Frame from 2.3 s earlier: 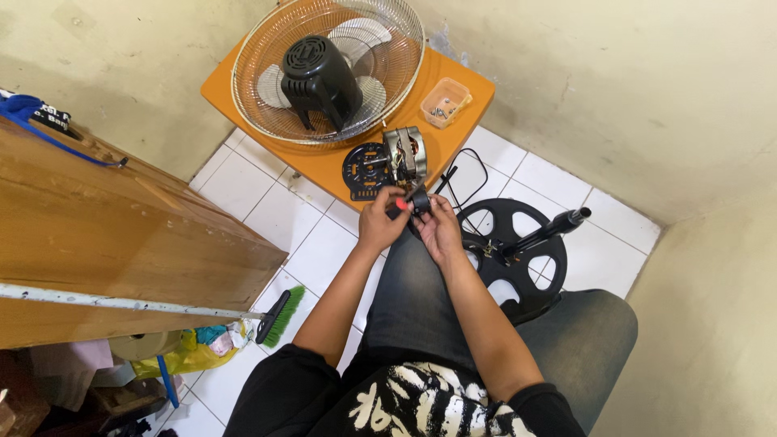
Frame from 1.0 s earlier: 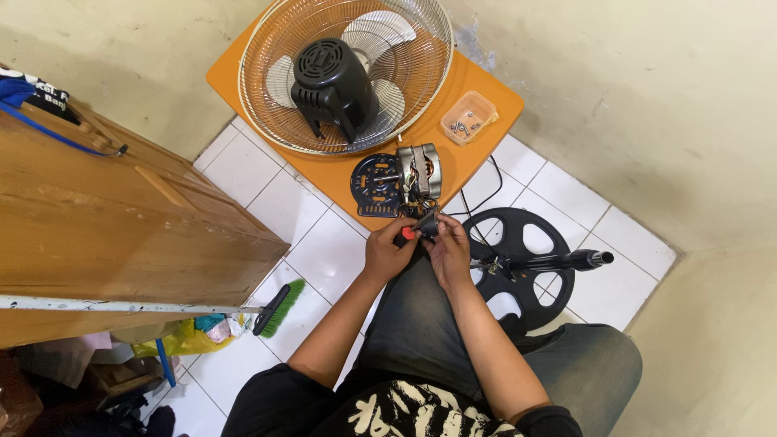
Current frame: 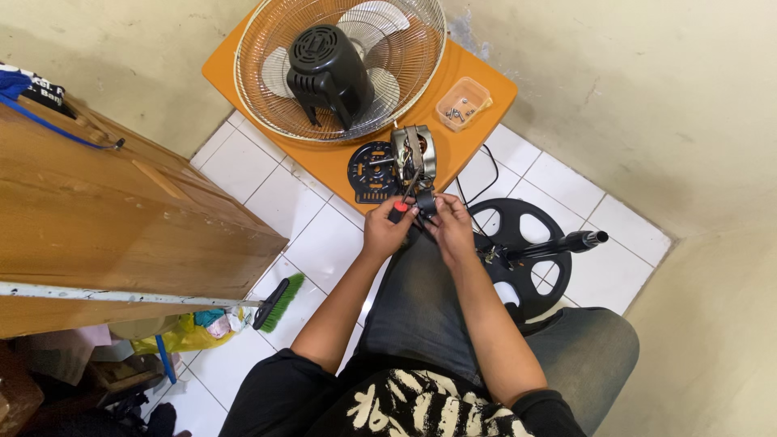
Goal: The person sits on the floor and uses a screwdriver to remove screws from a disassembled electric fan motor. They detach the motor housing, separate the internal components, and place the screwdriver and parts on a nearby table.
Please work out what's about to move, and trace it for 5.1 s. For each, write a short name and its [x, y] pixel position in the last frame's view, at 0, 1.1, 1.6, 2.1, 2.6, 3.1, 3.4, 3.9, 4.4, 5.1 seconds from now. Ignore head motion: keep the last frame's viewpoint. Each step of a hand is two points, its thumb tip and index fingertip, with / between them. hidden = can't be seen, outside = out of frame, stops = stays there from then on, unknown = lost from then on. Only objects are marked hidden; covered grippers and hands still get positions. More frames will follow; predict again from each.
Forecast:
left hand: [415, 211]/[411, 202] [420, 210]/[409, 195] [422, 212]/[416, 199] [424, 213]/[415, 194] [424, 225]/[412, 197] [418, 212]/[413, 198] [421, 209]/[415, 200] [419, 204]/[411, 202] stops

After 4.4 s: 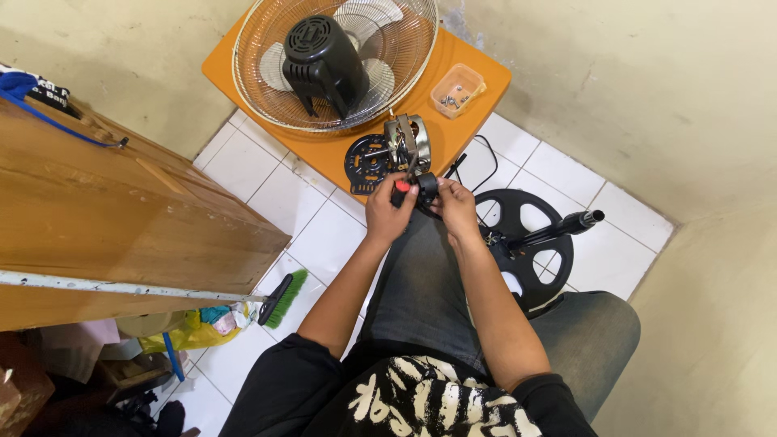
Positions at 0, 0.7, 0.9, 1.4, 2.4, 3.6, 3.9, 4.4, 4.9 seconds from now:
left hand: [414, 188]/[406, 178] [414, 184]/[406, 181] [417, 193]/[411, 183] [414, 184]/[407, 189] [415, 192]/[410, 183] [410, 185]/[411, 195] [413, 192]/[410, 186] [411, 190]/[411, 193] [414, 192]/[411, 185]

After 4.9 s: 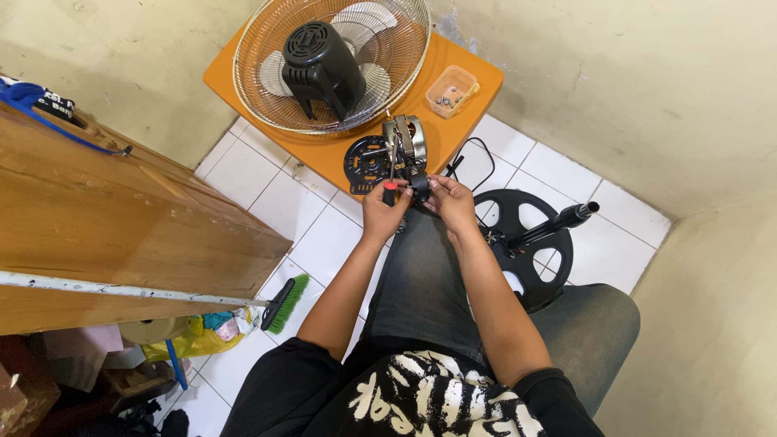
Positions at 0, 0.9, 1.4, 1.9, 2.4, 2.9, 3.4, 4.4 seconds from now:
left hand: [410, 188]/[407, 182] [406, 179]/[408, 193] [409, 187]/[404, 188] [409, 186]/[405, 189] [413, 191]/[407, 195] [412, 196]/[405, 196] [410, 191]/[408, 202] [411, 193]/[408, 202]

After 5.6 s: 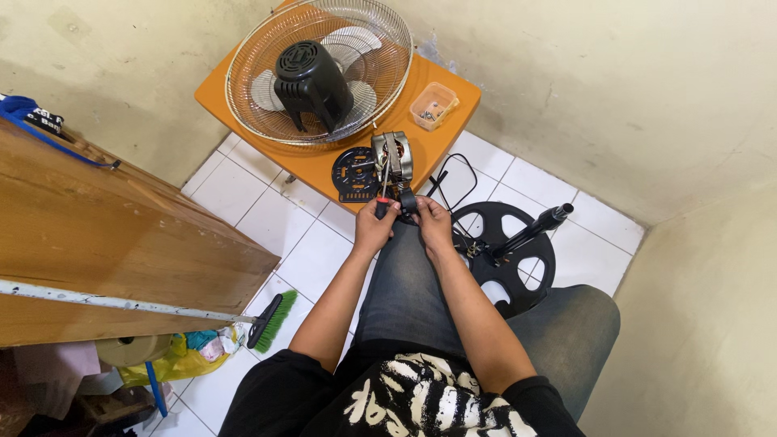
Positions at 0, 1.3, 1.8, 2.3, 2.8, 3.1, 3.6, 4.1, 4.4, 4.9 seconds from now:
screwdriver with red and black handle: [382, 200] [383, 202] [385, 202] [386, 206] [407, 217] stops
left hand: [398, 204]/[397, 207] [396, 204]/[392, 201] [398, 205]/[394, 203] [401, 206]/[392, 201] [417, 222]/[415, 209] [410, 223]/[412, 210] [412, 223]/[411, 211] [418, 218]/[412, 210] stops
right hand: [420, 199]/[412, 199] [417, 199]/[412, 197] [423, 197]/[416, 197] [427, 197]/[419, 198] [420, 197]/[415, 197] [419, 198]/[414, 197] [422, 200]/[414, 198] [428, 195]/[422, 195] [435, 194]/[427, 193] [446, 194]/[435, 192]

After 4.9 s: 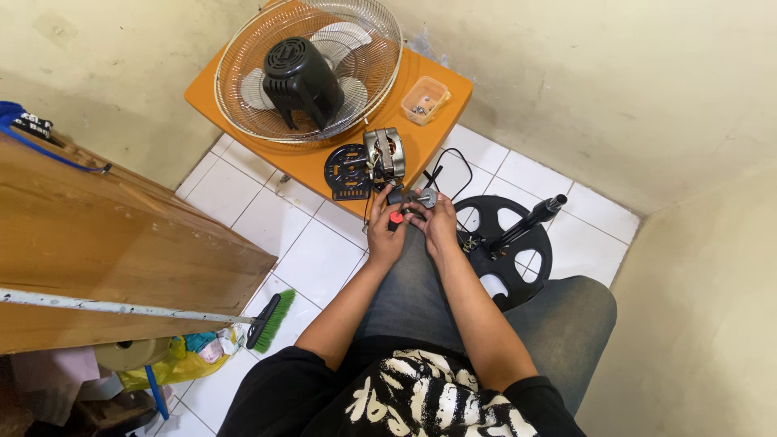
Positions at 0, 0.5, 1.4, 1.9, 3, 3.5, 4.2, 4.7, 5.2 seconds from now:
screwdriver with red and black handle: [397, 217] [394, 211] [401, 116] [430, 89] [415, 89] [425, 91] [438, 83] [437, 79] [422, 78]
small grey plastic joint cap: [427, 198] [426, 197] [426, 179] [424, 182] [427, 185] [437, 159] hidden hidden [450, 131]
left hand: [409, 215]/[405, 205] [406, 208]/[402, 196] [406, 124]/[402, 112] [424, 102]/[422, 94] [418, 101]/[412, 92] [426, 103]/[421, 95] [435, 99]/[434, 82] [439, 95]/[431, 80] [428, 93]/[418, 73]
right hand: [440, 193]/[429, 192] [440, 191]/[429, 191] [438, 173]/[430, 174] [437, 174]/[428, 175] [440, 177]/[434, 177] [449, 151]/[442, 153] [447, 95]/[436, 96] [452, 94]/[437, 95] [468, 119]/[455, 120]

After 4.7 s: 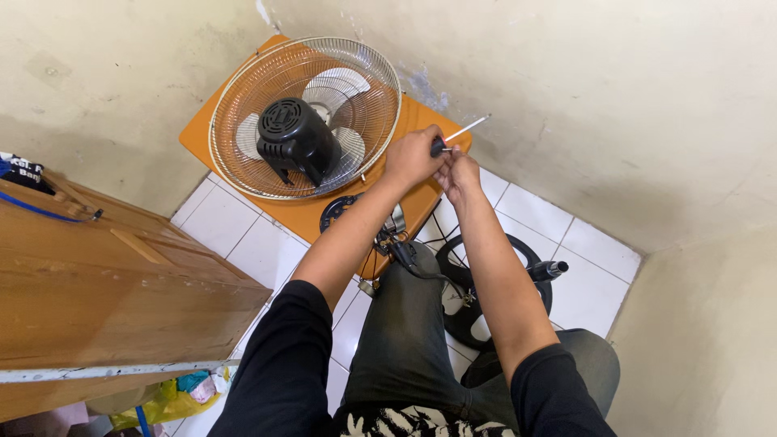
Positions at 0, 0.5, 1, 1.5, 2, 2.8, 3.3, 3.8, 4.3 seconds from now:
screwdriver with red and black handle: [443, 142] [426, 137] [418, 211] [392, 280] [392, 278] [388, 279] [387, 282] [385, 275] [384, 273]
black plastic fan neck joint: [404, 252] [404, 252] [418, 262] [410, 258] [415, 269] [409, 265] [411, 277] stops
small grey plastic joint cap: hidden [455, 184] [447, 211] [438, 241] [429, 272] [422, 263] [425, 280] stops
left hand: [444, 158]/[437, 142] [433, 152]/[423, 131] [435, 216]/[432, 215] [407, 281]/[406, 280] [407, 279]/[406, 279] [402, 279]/[401, 280] [402, 283]/[400, 281] [399, 278]/[391, 270] [398, 276]/[391, 268]
right hand: [457, 147]/[442, 147] [473, 172]/[460, 173] [427, 238]/[428, 235] [405, 255]/[422, 254] [406, 270]/[427, 260] [404, 268]/[420, 254] [404, 279]/[425, 272] [401, 281]/[423, 268] [402, 279]/[417, 264]

